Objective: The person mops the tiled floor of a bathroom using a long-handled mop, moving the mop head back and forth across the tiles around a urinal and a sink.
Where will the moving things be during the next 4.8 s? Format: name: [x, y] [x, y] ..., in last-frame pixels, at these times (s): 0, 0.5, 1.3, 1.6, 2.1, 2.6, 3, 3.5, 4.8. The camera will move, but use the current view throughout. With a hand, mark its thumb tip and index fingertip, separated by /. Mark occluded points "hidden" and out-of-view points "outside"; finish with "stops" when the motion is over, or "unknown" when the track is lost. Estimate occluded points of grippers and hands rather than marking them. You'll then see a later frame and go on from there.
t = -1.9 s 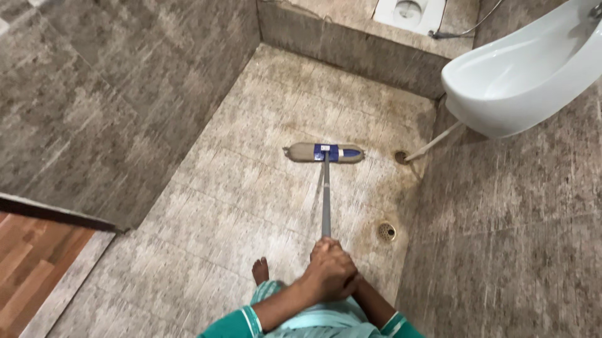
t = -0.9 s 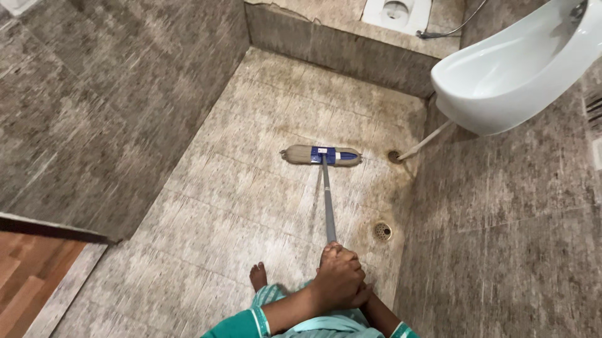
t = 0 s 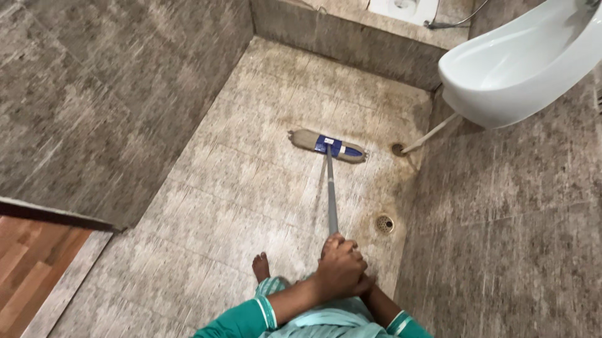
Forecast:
long-handled flat mop with blue and grey head: [331, 179] [336, 165] [340, 170] [336, 181] [334, 178] [336, 173] [338, 179] [341, 182] [343, 185]
left hand: [372, 280]/[359, 267] [372, 253]/[360, 242] [382, 238]/[377, 229] [374, 273]/[366, 262] [364, 280]/[358, 274] [360, 266]/[356, 257] [366, 273]/[359, 266] [359, 269]/[356, 257] [380, 286]/[376, 280]
right hand: [338, 251]/[333, 252] [339, 227]/[334, 227] [347, 213]/[342, 213] [342, 236]/[336, 237] [336, 242]/[329, 242] [332, 237]/[325, 237] [343, 239]/[338, 237] [327, 243]/[319, 238] [344, 252]/[338, 251]

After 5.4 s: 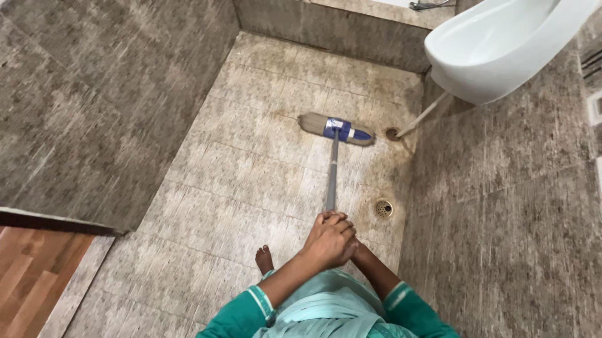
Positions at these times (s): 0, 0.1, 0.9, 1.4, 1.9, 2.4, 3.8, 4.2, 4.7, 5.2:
long-handled flat mop with blue and grey head: [334, 161] [331, 168] [334, 164] [335, 174] [335, 170] [339, 181] [344, 157] [347, 161] [359, 104] [362, 69]
left hand: [355, 246]/[352, 233] [358, 256]/[355, 240] [348, 239]/[346, 230] [363, 267]/[369, 261] [352, 248]/[353, 242] [368, 273]/[374, 266] [359, 238]/[356, 230] [374, 258]/[368, 245] [381, 179]/[378, 172] [375, 128]/[373, 125]
right hand: [329, 222]/[322, 218] [331, 230]/[323, 226] [320, 219]/[315, 215] [336, 235]/[330, 235] [323, 228]/[320, 227] [341, 238]/[336, 239] [332, 225]/[326, 216] [366, 241]/[346, 227] [369, 169]/[355, 164] [360, 130]/[350, 129]

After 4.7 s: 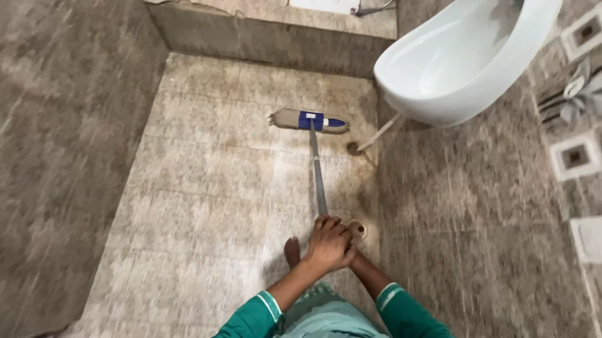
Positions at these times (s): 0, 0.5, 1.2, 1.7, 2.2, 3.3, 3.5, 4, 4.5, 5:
long-handled flat mop with blue and grey head: [316, 158] [313, 114] [315, 116] [320, 130] [335, 197] [314, 276] [301, 324] [303, 287] [314, 301] [324, 272]
left hand: [354, 249]/[348, 239] [337, 184]/[335, 178] [353, 189]/[346, 190] [350, 215]/[343, 213] [388, 317]/[381, 311] outside outside outside outside outside
right hand: [338, 228]/[322, 221] [321, 182]/[310, 180] [328, 174]/[317, 176] [320, 207]/[318, 205] [349, 275]/[345, 279] outside outside outside outside outside/[333, 337]

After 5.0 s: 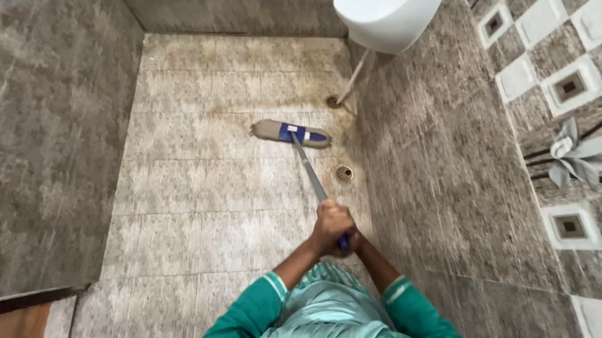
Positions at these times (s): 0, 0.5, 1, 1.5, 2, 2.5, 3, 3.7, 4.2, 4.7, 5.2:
long-handled flat mop with blue and grey head: [306, 161] [306, 178] [311, 167] [308, 181] [303, 156] [301, 171] [289, 157] [268, 158] [258, 168] [233, 136] [199, 101]
left hand: [352, 239]/[346, 234] [368, 266]/[359, 262] [368, 255]/[366, 248] [378, 267]/[371, 261] [364, 229]/[350, 222] [374, 264]/[363, 256] [345, 231]/[333, 230] [341, 222]/[331, 220] [334, 236]/[326, 234] [305, 201]/[297, 197] [259, 146]/[252, 149]
right hand: [328, 229]/[323, 222] [335, 244]/[334, 243] [344, 245]/[338, 224] [335, 249]/[340, 247] [328, 214]/[329, 213] [328, 239]/[327, 236] [311, 214]/[308, 207] [300, 215]/[304, 214] [293, 231]/[293, 226] [269, 194]/[275, 193] [235, 154]/[239, 153]

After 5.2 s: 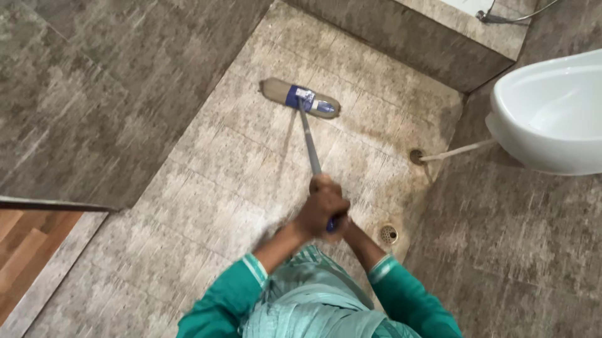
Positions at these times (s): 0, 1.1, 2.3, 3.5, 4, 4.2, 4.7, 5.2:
long-handled flat mop with blue and grey head: [308, 131] [288, 114] [286, 115] [286, 110] [287, 118] [288, 114] [289, 112] [291, 105]
left hand: [345, 219]/[336, 217] [319, 205]/[309, 203] [315, 202]/[309, 194] [314, 185]/[309, 181] [324, 211]/[315, 207] [320, 205]/[314, 203] [316, 208]/[310, 205] [317, 194]/[308, 191]
right hand: [312, 195]/[316, 195] [293, 184]/[298, 187] [291, 179]/[296, 182] [291, 167]/[295, 169] [293, 187]/[297, 186] [293, 183]/[297, 183] [291, 183]/[294, 181] [291, 173]/[295, 171]

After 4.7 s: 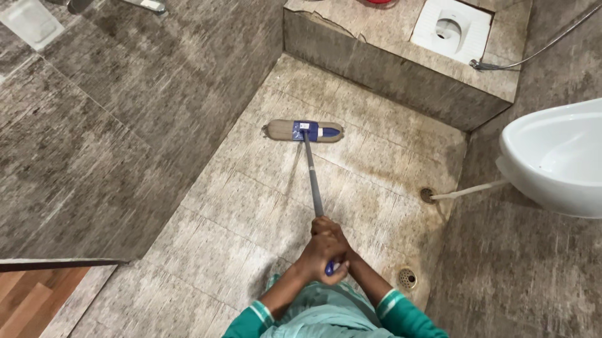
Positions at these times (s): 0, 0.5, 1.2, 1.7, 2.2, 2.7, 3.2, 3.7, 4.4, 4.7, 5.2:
long-handled flat mop with blue and grey head: [311, 167] [312, 160] [310, 168] [308, 159] [307, 168] [305, 169] [307, 171] [300, 181] [302, 169] [305, 176] [305, 168]
left hand: [345, 265]/[338, 261] [343, 249]/[335, 246] [344, 270]/[333, 265] [340, 250]/[331, 246] [339, 267]/[328, 265] [339, 269]/[331, 264] [344, 266]/[338, 262] [334, 276]/[325, 271] [332, 250]/[325, 248] [339, 274]/[332, 269] [338, 261]/[331, 259]
right hand: [314, 236]/[317, 234] [313, 225]/[317, 223] [312, 247]/[314, 242] [310, 225]/[313, 223] [304, 239]/[307, 238] [308, 241]/[310, 237] [311, 242]/[312, 239] [302, 247]/[305, 245] [304, 229]/[306, 227] [306, 245]/[309, 244] [307, 234]/[308, 233]

